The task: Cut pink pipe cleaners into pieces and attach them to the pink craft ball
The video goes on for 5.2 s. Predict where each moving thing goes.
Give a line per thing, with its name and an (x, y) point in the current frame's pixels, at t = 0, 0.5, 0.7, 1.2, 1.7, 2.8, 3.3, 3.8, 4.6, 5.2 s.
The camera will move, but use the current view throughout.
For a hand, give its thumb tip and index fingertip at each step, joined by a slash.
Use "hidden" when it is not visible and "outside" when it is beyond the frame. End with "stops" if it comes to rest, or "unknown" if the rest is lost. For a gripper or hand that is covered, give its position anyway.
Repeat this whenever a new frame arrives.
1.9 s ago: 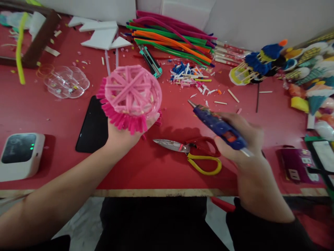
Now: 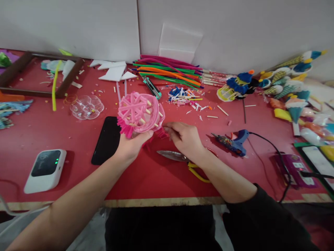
pink pipe-cleaner craft ball: (140, 114) (153, 121) (154, 125) (155, 125) (155, 124) (143, 115) (144, 116) (142, 116) (142, 116) (154, 120)
short pink pipe cleaner piece: (164, 128) (184, 124) (182, 125) (181, 124) (180, 126) (167, 110) (171, 112) (168, 109) (167, 108) (179, 119)
short pink pipe cleaner piece: hidden hidden hidden hidden hidden hidden hidden (165, 132) (164, 130) (180, 122)
left hand: (153, 131)/(148, 125) (161, 139)/(155, 127) (161, 143)/(160, 133) (161, 144)/(160, 133) (162, 144)/(159, 133) (155, 131)/(149, 128) (157, 134)/(151, 124) (154, 132)/(148, 127) (154, 131)/(144, 129) (161, 140)/(154, 129)
right hand: (166, 129)/(160, 129) (191, 123)/(187, 112) (188, 127)/(184, 128) (189, 129)/(182, 129) (191, 128)/(180, 131) (164, 139)/(164, 139) (170, 134)/(166, 137) (170, 135)/(165, 136) (174, 133)/(164, 135) (189, 126)/(183, 126)

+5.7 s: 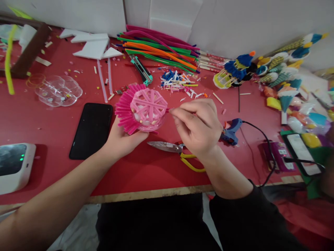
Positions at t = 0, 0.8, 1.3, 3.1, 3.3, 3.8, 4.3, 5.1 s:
pink pipe-cleaner craft ball: (142, 109) (143, 109) (131, 105) (137, 105) (137, 103) (139, 105) (143, 108) (145, 109)
short pink pipe cleaner piece: (168, 109) (170, 110) (166, 99) (166, 100) (165, 97) (166, 101) (169, 108) (172, 109)
short pink pipe cleaner piece: (168, 112) (169, 113) (165, 103) (166, 104) (164, 100) (165, 104) (169, 110) (172, 112)
left hand: (151, 134)/(143, 122) (152, 133)/(144, 122) (155, 125)/(141, 111) (132, 112)/(131, 111) (127, 106)/(132, 104) (125, 103)/(130, 103) (138, 105)/(136, 105) (143, 109)/(139, 100)
right hand: (178, 115)/(165, 115) (177, 116)/(165, 117) (154, 131)/(154, 127) (175, 106)/(178, 102) (182, 105)/(184, 105) (181, 117)/(169, 115) (177, 119)/(165, 121) (180, 112)/(178, 107)

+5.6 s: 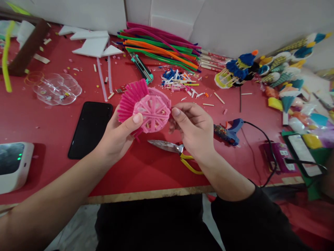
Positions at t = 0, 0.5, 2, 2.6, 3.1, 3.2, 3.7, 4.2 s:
pink pipe-cleaner craft ball: (146, 109) (147, 109) (159, 104) (115, 90) (131, 100) (132, 102) hidden hidden
short pink pipe cleaner piece: hidden hidden hidden (138, 71) (155, 81) (157, 83) hidden hidden
short pink pipe cleaner piece: hidden hidden hidden (139, 74) (156, 83) (158, 86) hidden hidden
short pink pipe cleaner piece: hidden hidden hidden (139, 78) (156, 86) (158, 88) hidden hidden
short pink pipe cleaner piece: hidden hidden hidden hidden hidden hidden (177, 107) (159, 119)
left hand: (145, 112)/(139, 90) (145, 113)/(141, 94) (157, 133)/(143, 105) (140, 110)/(130, 95) (153, 127)/(141, 107) (153, 128)/(141, 108) unknown
right hand: (174, 109)/(173, 112) (173, 110)/(174, 114) (167, 113)/(165, 113) (153, 126)/(149, 123) (156, 124)/(152, 129) (157, 124)/(153, 128) (174, 115)/(174, 107) (162, 128)/(160, 120)

